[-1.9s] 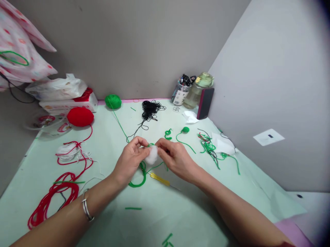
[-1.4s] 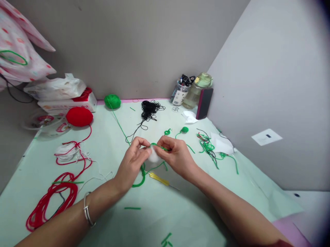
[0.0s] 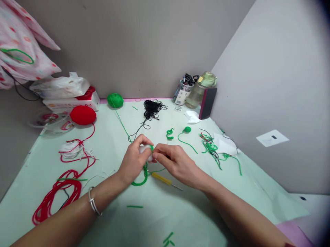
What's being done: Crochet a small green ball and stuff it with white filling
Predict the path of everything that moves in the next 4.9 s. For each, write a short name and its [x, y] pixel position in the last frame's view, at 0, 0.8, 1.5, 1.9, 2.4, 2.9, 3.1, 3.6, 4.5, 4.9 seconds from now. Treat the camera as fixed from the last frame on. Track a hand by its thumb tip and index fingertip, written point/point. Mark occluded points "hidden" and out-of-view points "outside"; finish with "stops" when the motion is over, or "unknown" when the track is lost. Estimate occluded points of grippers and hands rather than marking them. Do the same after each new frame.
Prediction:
left hand: [152, 150]/[150, 146] [152, 147]/[149, 148] [156, 148]/[148, 149] [152, 152]/[147, 146] [156, 144]/[152, 148] [153, 149]/[148, 145] [154, 147]/[150, 145] [153, 147]/[148, 145] [156, 149]/[148, 147] [153, 145]/[147, 147]
right hand: [154, 154]/[155, 164] [153, 151]/[159, 157] [155, 148]/[161, 157] [151, 149]/[157, 159] [159, 150]/[161, 155] [154, 153]/[159, 158] [157, 150]/[162, 155] [155, 157]/[158, 162] [156, 150]/[160, 157] [158, 155]/[157, 157]

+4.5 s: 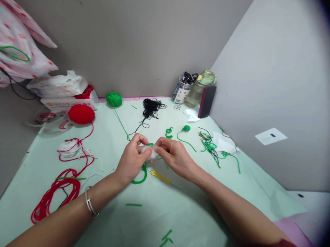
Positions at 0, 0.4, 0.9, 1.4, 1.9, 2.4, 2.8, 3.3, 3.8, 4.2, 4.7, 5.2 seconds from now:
right hand: [155, 148]/[159, 155] [157, 154]/[156, 155] [158, 149]/[162, 152] [153, 155]/[155, 163] [157, 148]/[155, 137] [157, 148]/[162, 154] [158, 151]/[159, 160] [155, 145]/[164, 154] [153, 149]/[159, 157] [156, 145]/[163, 153] [154, 153]/[156, 159] [157, 150]/[158, 158]

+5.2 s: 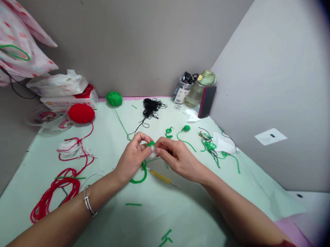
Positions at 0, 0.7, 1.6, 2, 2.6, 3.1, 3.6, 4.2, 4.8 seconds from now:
left hand: [157, 145]/[148, 144] [156, 144]/[150, 144] [161, 149]/[155, 142] [160, 146]/[156, 150] [155, 147]/[150, 148] [156, 143]/[153, 149] [154, 147]/[149, 146] [158, 145]/[150, 142] [152, 141]/[149, 144]
right hand: [157, 150]/[158, 157] [159, 151]/[159, 157] [159, 146]/[163, 153] [158, 144]/[164, 155] [154, 152]/[158, 158] [159, 149]/[162, 156] [154, 158]/[155, 165] [157, 145]/[159, 156] [156, 149]/[162, 155]

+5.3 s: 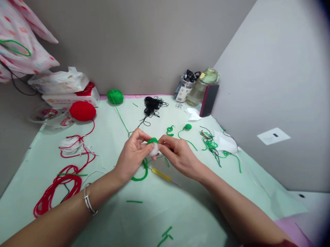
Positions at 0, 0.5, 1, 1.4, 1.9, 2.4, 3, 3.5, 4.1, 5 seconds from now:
left hand: [157, 142]/[149, 141] [155, 142]/[151, 144] [153, 145]/[149, 145] [159, 143]/[153, 143] [156, 145]/[148, 144] [150, 140]/[144, 142] [153, 142]/[148, 145] [158, 144]/[148, 146] [157, 144]/[146, 146] [163, 145]/[154, 147]
right hand: [158, 146]/[162, 154] [156, 148]/[161, 156] [154, 155]/[155, 160] [159, 145]/[165, 152] [155, 153]/[154, 160] [159, 144]/[158, 135] [154, 146]/[160, 153] [158, 144]/[161, 153] [153, 152]/[154, 159] [159, 141]/[163, 148]

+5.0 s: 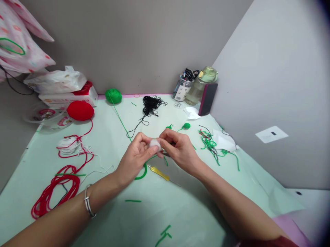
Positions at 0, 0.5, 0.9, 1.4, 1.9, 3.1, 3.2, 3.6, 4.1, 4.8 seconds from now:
small green crochet ball with white stuffing: [155, 144] [148, 143] [152, 141] [148, 143] [153, 140] [148, 143] [148, 144] [142, 136] [143, 138] [144, 140]
yellow-handled crochet hook: [160, 174] [160, 174] [160, 174] [160, 174] [160, 174] [160, 174] [160, 174] [160, 174] [158, 175] [178, 188]
left hand: [161, 145]/[152, 146] [152, 142]/[146, 143] [158, 147]/[148, 140] [152, 142]/[147, 141] [155, 140]/[150, 137] [152, 142]/[148, 140] [152, 142]/[148, 140] [145, 133]/[143, 132] [148, 138]/[144, 134] [149, 139]/[145, 136]
right hand: [157, 140]/[161, 147] [152, 144]/[156, 155] [153, 141]/[161, 149] [153, 150]/[157, 159] [154, 140]/[159, 150] [152, 148]/[156, 155] [151, 150]/[155, 158] [158, 140]/[153, 140] [170, 175]/[163, 180] [176, 188]/[157, 185]

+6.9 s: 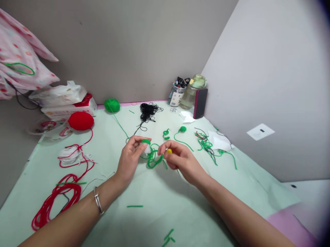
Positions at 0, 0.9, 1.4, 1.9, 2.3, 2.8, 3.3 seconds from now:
small green crochet ball with white stuffing: [146, 146] [152, 147] [150, 147] [149, 148] [149, 149] [151, 152] [141, 144]
yellow-handled crochet hook: [171, 154] [165, 166] [163, 166] [168, 169] [168, 162] [162, 158] [167, 197]
left hand: [148, 143]/[146, 143] [153, 144]/[154, 145] [152, 145]/[154, 143] [151, 146]/[154, 145] [152, 147]/[154, 145] [154, 148]/[156, 153] [143, 141]/[147, 144]
right hand: [161, 156]/[159, 157] [155, 145]/[161, 154] [151, 149]/[154, 159] [155, 153]/[153, 161] [156, 151]/[156, 160] [157, 157]/[159, 167] [147, 185]/[144, 199]

